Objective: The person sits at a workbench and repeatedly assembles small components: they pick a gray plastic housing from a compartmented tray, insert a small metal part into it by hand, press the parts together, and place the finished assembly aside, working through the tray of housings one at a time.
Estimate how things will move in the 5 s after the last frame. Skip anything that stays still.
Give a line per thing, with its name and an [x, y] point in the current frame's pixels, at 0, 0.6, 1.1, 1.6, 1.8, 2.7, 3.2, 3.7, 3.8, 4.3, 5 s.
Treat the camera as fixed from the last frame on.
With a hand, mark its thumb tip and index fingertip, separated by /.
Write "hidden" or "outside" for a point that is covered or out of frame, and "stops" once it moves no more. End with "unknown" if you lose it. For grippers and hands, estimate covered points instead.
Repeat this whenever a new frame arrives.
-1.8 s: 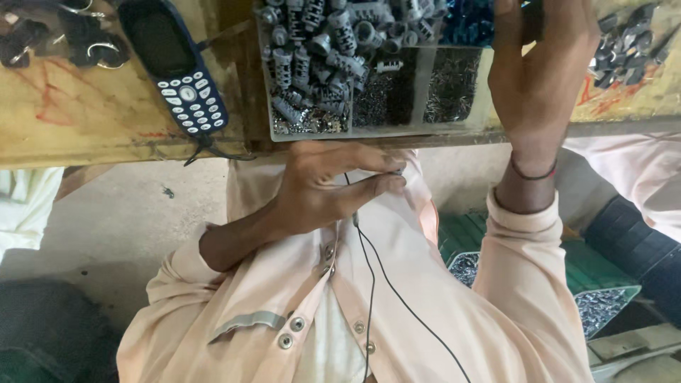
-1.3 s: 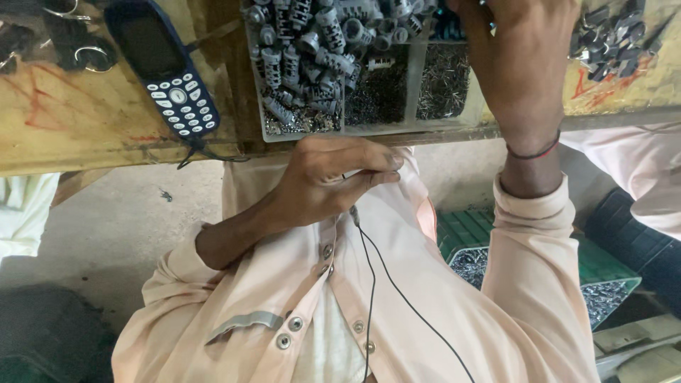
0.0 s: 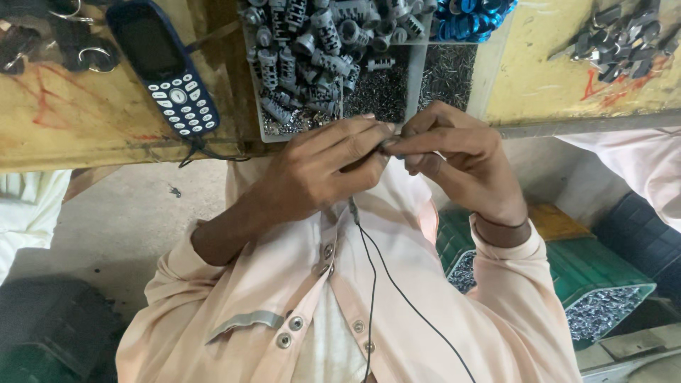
gray lock cylinder housing: [387, 143] [385, 185] [393, 165] [391, 175] [413, 157] [567, 30] stops
blue metal cap: [410, 150] [396, 186] [403, 165] [402, 173] [423, 157] [568, 43] stops
black-headed keys on a ring: hidden hidden [442, 180] [543, 130] [598, 103] [560, 86] stops
small metal shutter piece: hidden hidden hidden hidden hidden hidden hidden [374, 127] [376, 128] [383, 134] [393, 141]
left hand: [375, 164]/[372, 158] [391, 191]/[402, 165] [395, 166]/[405, 145] [394, 191]/[402, 160] [375, 167]/[368, 131] [293, 136]/[295, 128] [323, 135]/[330, 123] [359, 129]/[366, 114] [350, 127]/[357, 114] [366, 137]/[370, 121] [380, 148]/[391, 124]
right hand: [415, 160]/[400, 148] [516, 98]/[525, 68] [453, 148]/[458, 139] [386, 214]/[418, 124] [578, 109]/[608, 39] [373, 114]/[384, 103] [393, 114]/[395, 119] [387, 123]/[394, 114] [380, 112]/[392, 97] [397, 114]/[403, 108] [399, 143]/[395, 142]

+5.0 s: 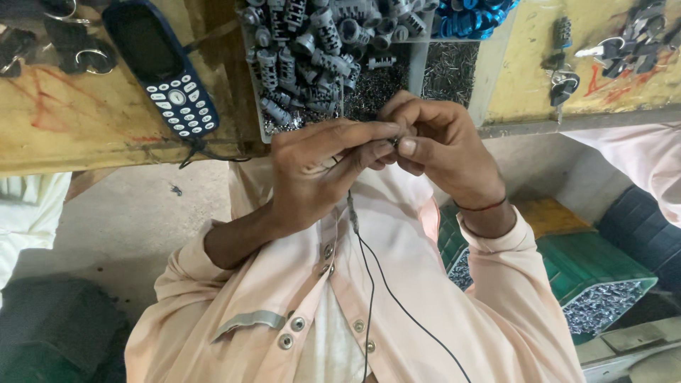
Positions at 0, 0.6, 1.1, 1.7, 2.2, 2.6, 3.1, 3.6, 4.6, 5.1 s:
small metal shutter piece: [395, 140] [386, 151] [389, 161] [381, 148] [388, 150] [392, 151] [391, 152] [395, 149] [392, 161] [382, 160]
left hand: [382, 148]/[392, 124] [376, 156]/[377, 142] [380, 166]/[380, 158] [374, 153]/[377, 145] [382, 155]/[383, 146] [385, 159]/[386, 147] [388, 158]/[388, 148] [384, 150]/[391, 142] [381, 164]/[387, 154] [374, 167]/[380, 162]
right hand: [401, 142]/[397, 141] [401, 137]/[417, 106] [548, 71]/[576, 37] [447, 96]/[453, 90] [468, 92]/[480, 89] [441, 104]/[450, 97] [465, 97]/[467, 92] [396, 161]/[402, 151] [396, 174]/[405, 160] [378, 170]/[392, 160]

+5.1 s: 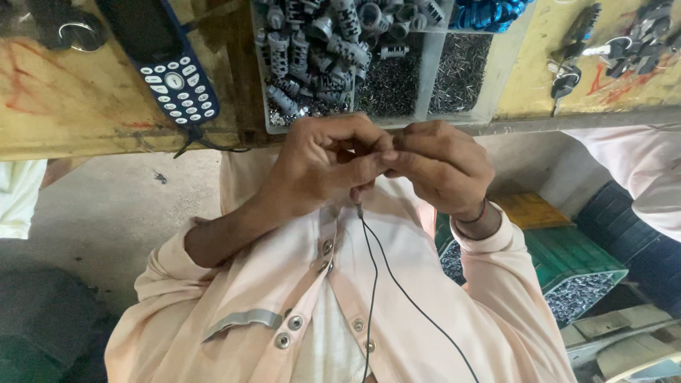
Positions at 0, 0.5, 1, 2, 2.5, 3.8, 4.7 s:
black-headed keys on a ring: [565, 78] [565, 78] [565, 78] [565, 78] [565, 78] [565, 78] [609, 118]
gray lock cylinder housing: [394, 51] [394, 51] [405, 137] [404, 140] [404, 141] [395, 148] [407, 165]
blue metal cap: hidden hidden hidden outside [417, 142] [408, 148] [418, 165]
small metal shutter piece: [390, 155] [379, 154] [394, 138] hidden hidden hidden hidden
left hand: [384, 162]/[389, 156] [369, 159]/[376, 157] [386, 147]/[381, 145] [383, 159]/[394, 143] [393, 159]/[387, 156] [404, 157]/[413, 132] [412, 174]/[429, 148]
right hand: [385, 164]/[400, 155] [396, 89]/[401, 65] [415, 131]/[413, 121] [504, 29]/[512, 29] [428, 147]/[419, 131] [626, 59]/[628, 52] [601, 92]/[573, 88]

